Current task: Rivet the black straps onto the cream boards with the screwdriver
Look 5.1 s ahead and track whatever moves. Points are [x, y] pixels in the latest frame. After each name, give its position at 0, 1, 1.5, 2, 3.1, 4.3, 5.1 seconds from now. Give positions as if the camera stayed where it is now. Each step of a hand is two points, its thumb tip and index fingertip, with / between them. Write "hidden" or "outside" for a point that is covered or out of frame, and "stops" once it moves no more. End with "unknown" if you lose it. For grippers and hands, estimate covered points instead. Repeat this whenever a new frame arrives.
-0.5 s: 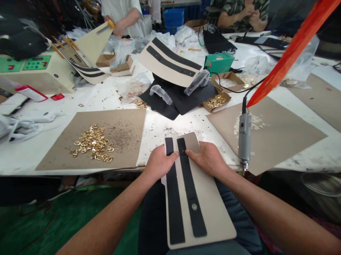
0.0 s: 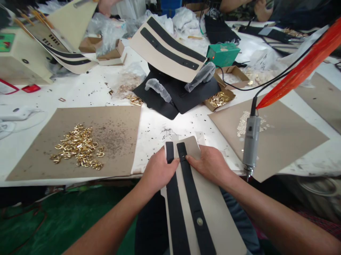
cream board with black straps: [198, 202] [194, 183] [193, 178] [194, 190] [189, 187] [195, 209] [198, 211]
grey electric screwdriver: [251, 143] [251, 143] [251, 143] [251, 143] [251, 143] [243, 146] [202, 128]
left hand: [178, 158]/[178, 148] [185, 160]/[179, 149] [182, 162]/[179, 151] [180, 169]/[181, 158] [180, 175]/[180, 161] [187, 173]/[184, 161] [187, 169]/[185, 158]
right hand: [187, 155]/[189, 152] [270, 142]/[261, 140] [264, 129]/[257, 129] [283, 127]/[274, 131] [180, 158]/[181, 160] [238, 153]/[241, 155] [172, 141]/[180, 144]

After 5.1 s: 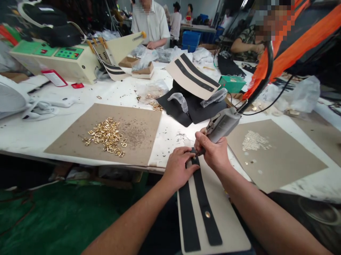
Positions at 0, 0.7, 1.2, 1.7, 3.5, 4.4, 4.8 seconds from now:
cream board with black straps: [207, 204] [207, 209] [206, 209] [202, 200] [293, 167] outside outside
grey electric screwdriver: [218, 130] [212, 131] [211, 130] [215, 128] hidden [258, 170] [258, 170]
right hand: [196, 134]/[200, 140] [191, 140]/[197, 146] [191, 141]/[196, 147] [205, 129]/[198, 129] unknown

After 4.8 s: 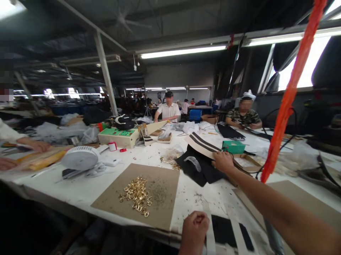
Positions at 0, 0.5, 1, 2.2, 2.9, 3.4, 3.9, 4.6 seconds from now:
cream board with black straps: [207, 147] [220, 142] outside outside outside outside outside outside
small gold ring fitting: hidden hidden hidden [212, 205] [217, 216] stops
left hand: [208, 218]/[209, 219] [199, 208]/[201, 209] outside outside outside outside outside outside
right hand: [213, 160]/[214, 156] [224, 141]/[220, 142] unknown

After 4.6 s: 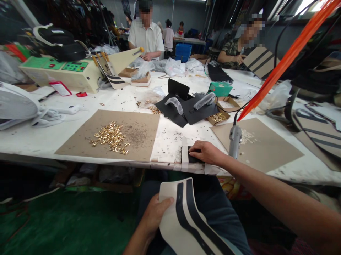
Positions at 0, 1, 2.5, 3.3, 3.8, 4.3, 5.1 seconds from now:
cream board with black straps: [191, 222] [206, 215] [199, 182] [195, 173] [194, 172] [196, 184] [199, 184]
left hand: [175, 197]/[176, 197] [184, 173]/[186, 169] [189, 150]/[186, 147] [194, 152]/[190, 146] [194, 152]/[189, 146] [192, 155]/[191, 148] [193, 158]/[191, 149]
right hand: [192, 153]/[189, 154] [205, 166]/[197, 167] [195, 150]/[196, 151] [225, 147]/[224, 142] [248, 141]/[244, 139] [245, 142]/[243, 144] [195, 150]/[195, 154]

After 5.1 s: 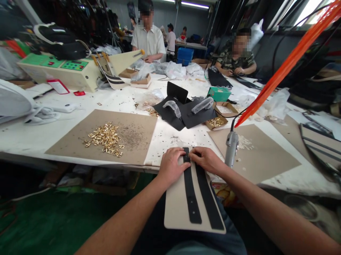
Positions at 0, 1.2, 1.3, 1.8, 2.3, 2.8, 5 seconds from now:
grey electric screwdriver: [231, 149] [231, 149] [231, 149] [230, 149] [213, 130] [204, 130] hidden
right hand: [191, 155]/[191, 160] [189, 154]/[188, 155] [193, 154]/[190, 152] [224, 155]/[230, 152] [198, 133]/[199, 138] [186, 132]/[190, 141] unknown

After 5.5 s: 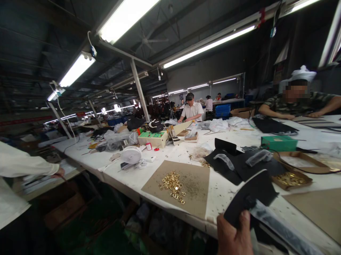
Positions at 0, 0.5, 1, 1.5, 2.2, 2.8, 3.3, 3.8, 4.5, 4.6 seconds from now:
cream board with black straps: hidden [239, 250] outside outside outside outside outside outside outside outside
small gold ring fitting: hidden hidden hidden [184, 191] [256, 210] [258, 214] [258, 217] stops

